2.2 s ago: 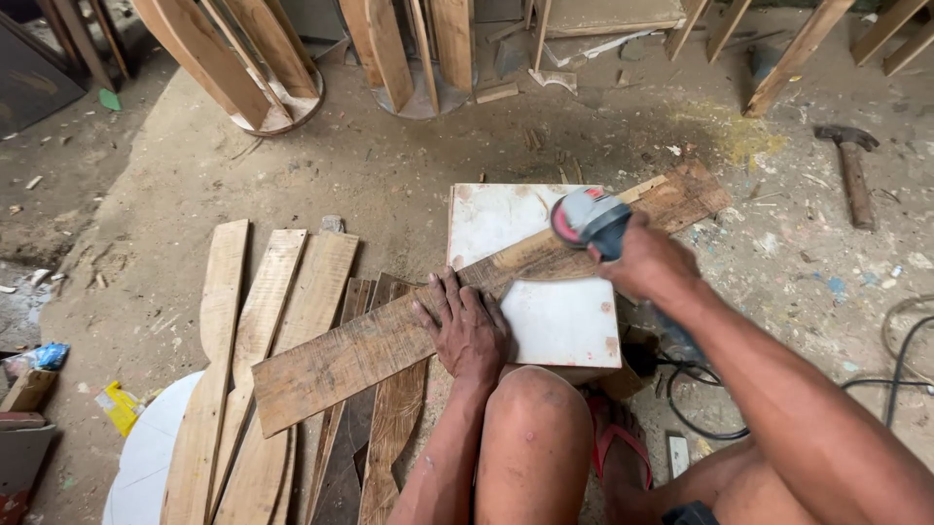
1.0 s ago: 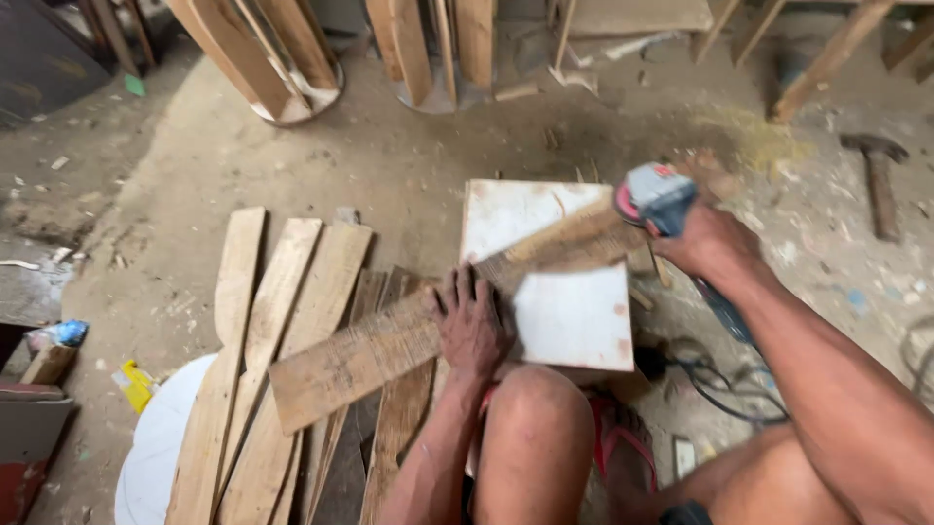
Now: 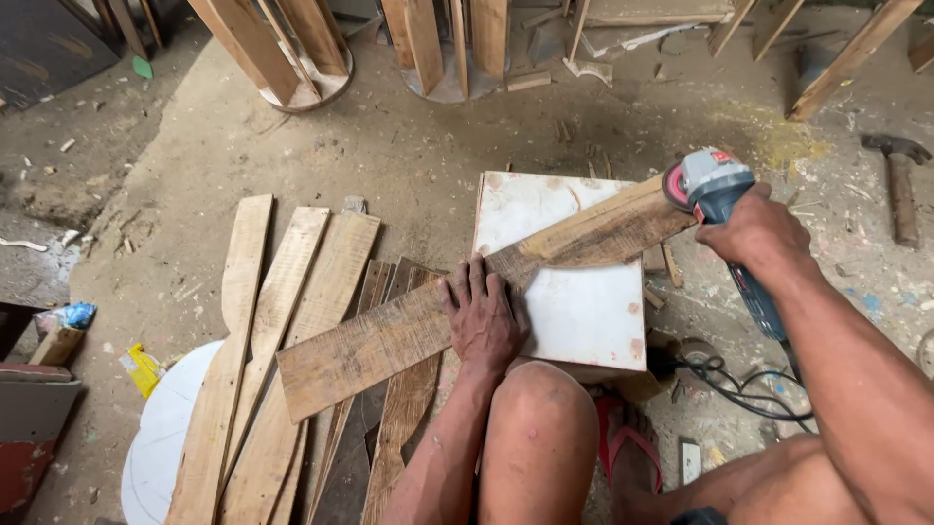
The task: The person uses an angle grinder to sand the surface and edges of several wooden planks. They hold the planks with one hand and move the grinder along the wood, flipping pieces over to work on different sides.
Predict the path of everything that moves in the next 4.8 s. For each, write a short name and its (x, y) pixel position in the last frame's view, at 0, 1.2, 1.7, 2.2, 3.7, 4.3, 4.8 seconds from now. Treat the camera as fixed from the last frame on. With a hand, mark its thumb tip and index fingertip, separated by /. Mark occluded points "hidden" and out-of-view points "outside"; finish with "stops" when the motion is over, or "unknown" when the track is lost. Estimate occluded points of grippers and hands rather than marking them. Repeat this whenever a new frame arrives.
blue and silver angle grinder: (734, 226) (745, 220) (596, 271) (736, 241) (650, 256) (616, 264) (744, 263)
left hand: (514, 286)/(494, 273) (517, 290)/(501, 291) (515, 289)/(494, 285) stops
right hand: (700, 231)/(757, 205) (712, 226)/(769, 206) (582, 293)/(613, 249) (703, 249)/(758, 226) (632, 277)/(670, 241) (598, 286)/(631, 248) (713, 264)/(767, 246)

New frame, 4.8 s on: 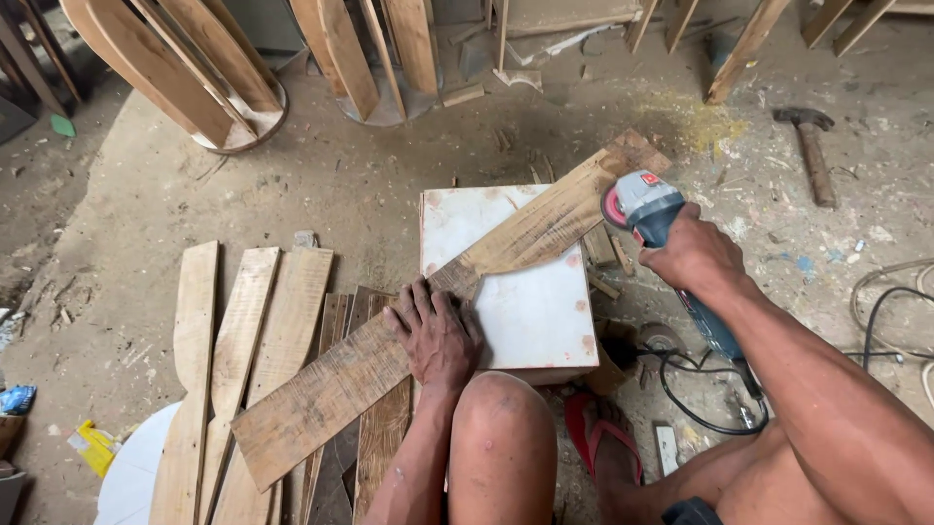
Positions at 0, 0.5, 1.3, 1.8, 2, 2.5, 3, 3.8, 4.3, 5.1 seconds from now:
blue and silver angle grinder: (671, 245) (545, 277) (610, 259) (667, 211) (695, 197) (757, 179) (848, 211) (620, 271) (681, 241) (644, 240)
long notched wooden plank: (457, 280) (459, 274) (458, 275) (457, 273) (451, 273) (454, 272) (440, 298) (417, 312) stops
left hand: (464, 305)/(441, 299) (465, 304)/(443, 304) (465, 301)/(443, 299) (469, 300)/(453, 284) (468, 304)/(460, 276) (464, 314)/(460, 275) (465, 315)/(443, 299) (508, 281)/(481, 259) stops
right hand: (643, 250)/(690, 226) (531, 296)/(558, 257) (593, 286)/(626, 245) (650, 230)/(687, 201) (671, 213)/(714, 180) (728, 180)/(758, 172) (831, 216)/(834, 184) (609, 293)/(633, 258) (653, 249)/(692, 226) (618, 250)/(655, 219)

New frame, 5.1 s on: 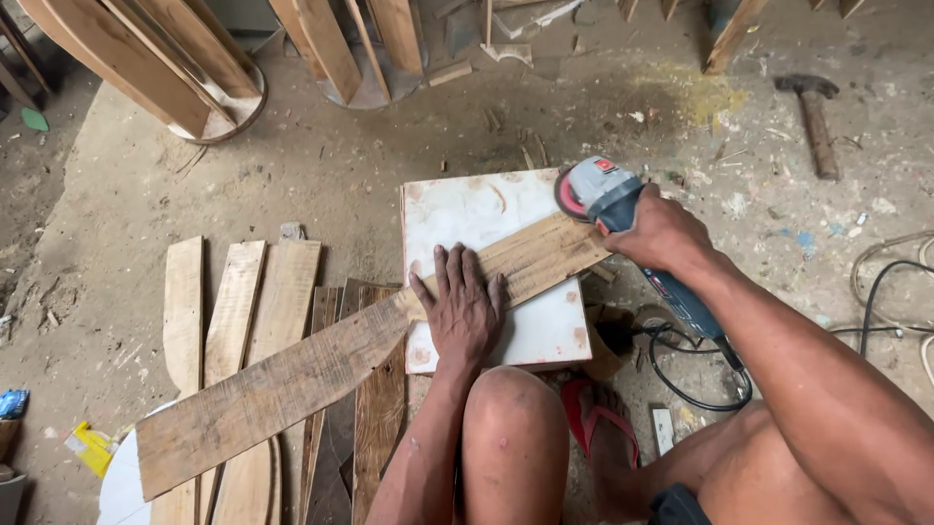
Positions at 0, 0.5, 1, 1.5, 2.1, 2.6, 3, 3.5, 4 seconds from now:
blue and silver angle grinder: (633, 230) (632, 230) (679, 212) (687, 218) (636, 240) (670, 221) (670, 223) (600, 245) (688, 211)
right hand: (606, 241)/(645, 208) (603, 239)/(641, 212) (651, 216)/(692, 195) (657, 220)/(704, 198) (612, 248)/(647, 223) (640, 224)/(684, 200) (644, 226)/(689, 202) (583, 255)/(619, 221) (663, 212)/(702, 193)

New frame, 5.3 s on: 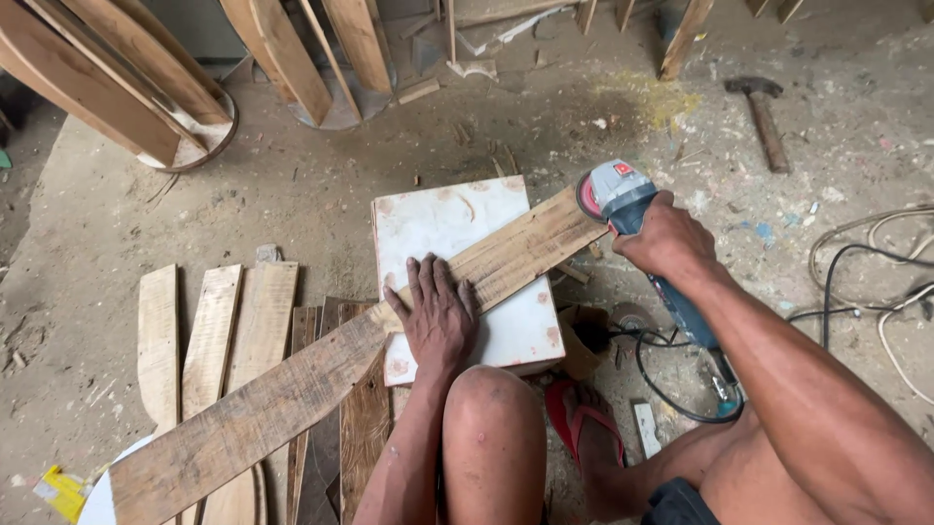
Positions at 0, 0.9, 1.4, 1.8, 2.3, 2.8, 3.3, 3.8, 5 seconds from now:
blue and silver angle grinder: (645, 238) (596, 266) (652, 243) (680, 247) (646, 225) (646, 224) (650, 231) (612, 225) (692, 200)
left hand: (464, 283)/(438, 264) (467, 280)/(441, 263) (462, 283)/(438, 265) (463, 283)/(438, 266) (464, 282)/(438, 264) (464, 283)/(434, 260) (464, 282)/(433, 259) (463, 283)/(437, 263) (497, 306)/(466, 259)
right hand: (619, 240)/(659, 217) (588, 286)/(617, 252) (630, 257)/(663, 235) (655, 254)/(694, 231) (622, 233)/(654, 207) (624, 233)/(653, 209) (630, 240)/(662, 211) (581, 230)/(622, 210) (663, 205)/(684, 185)

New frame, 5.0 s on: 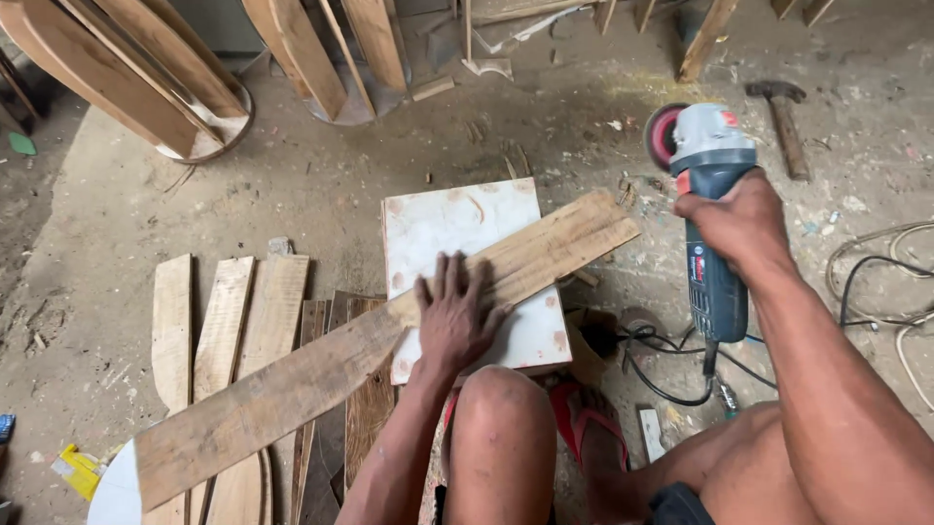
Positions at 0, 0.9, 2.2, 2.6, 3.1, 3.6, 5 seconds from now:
blue and silver angle grinder: (714, 207) (623, 242) (481, 297) (605, 241) (483, 292) (571, 250) (459, 284)
long notched wooden plank: (397, 315) (453, 274) (554, 226) (555, 233) (552, 226) (560, 233) (531, 195)
left hand: (510, 306)/(481, 258) (251, 398)/(246, 406) (379, 329)/(366, 348) (382, 330)/(368, 349) (383, 330)/(370, 347) (385, 327)/(376, 348) (360, 315)/(367, 318)
right hand: (684, 211)/(706, 192) (601, 252)/(629, 228) (463, 319)/(489, 277) (578, 247)/(619, 220) (467, 311)/(493, 269) (547, 260)/(587, 231) (440, 309)/(469, 266)

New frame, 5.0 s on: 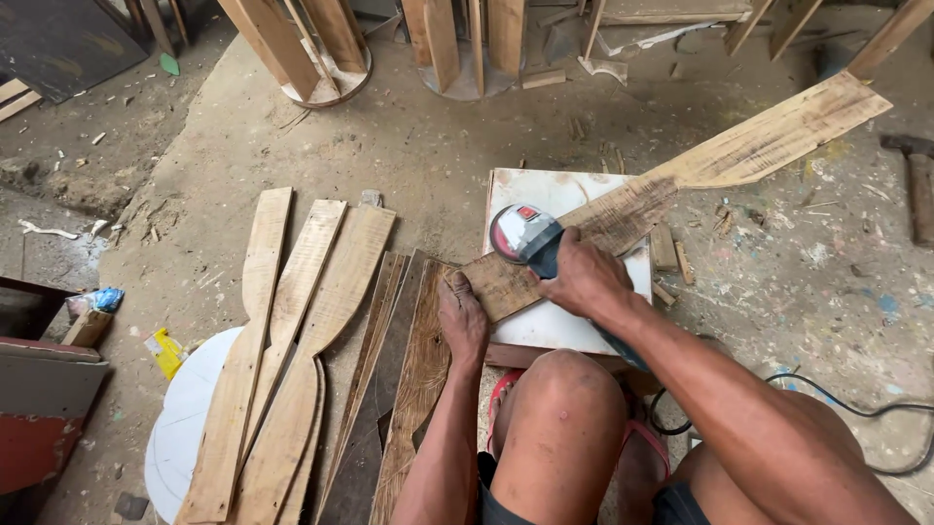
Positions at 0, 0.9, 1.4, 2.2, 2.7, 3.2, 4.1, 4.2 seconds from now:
blue and silver angle grinder: (558, 262) (588, 267) (669, 235) (718, 218) (587, 267) (690, 215) (545, 260) (568, 251)
left hand: (459, 269)/(457, 276) (460, 272)/(462, 279) (464, 276)/(464, 283) (469, 295)/(459, 282) (458, 275)/(462, 278) (461, 275)/(462, 282) (446, 271)/(466, 284) (450, 272)/(469, 284)
right hand: (535, 281)/(570, 248) (572, 291)/(601, 253) (655, 245)/(689, 220) (689, 209)/(739, 198) (572, 286)/(606, 245) (665, 222)/(708, 200) (527, 278)/(561, 239) (544, 263)/(581, 230)

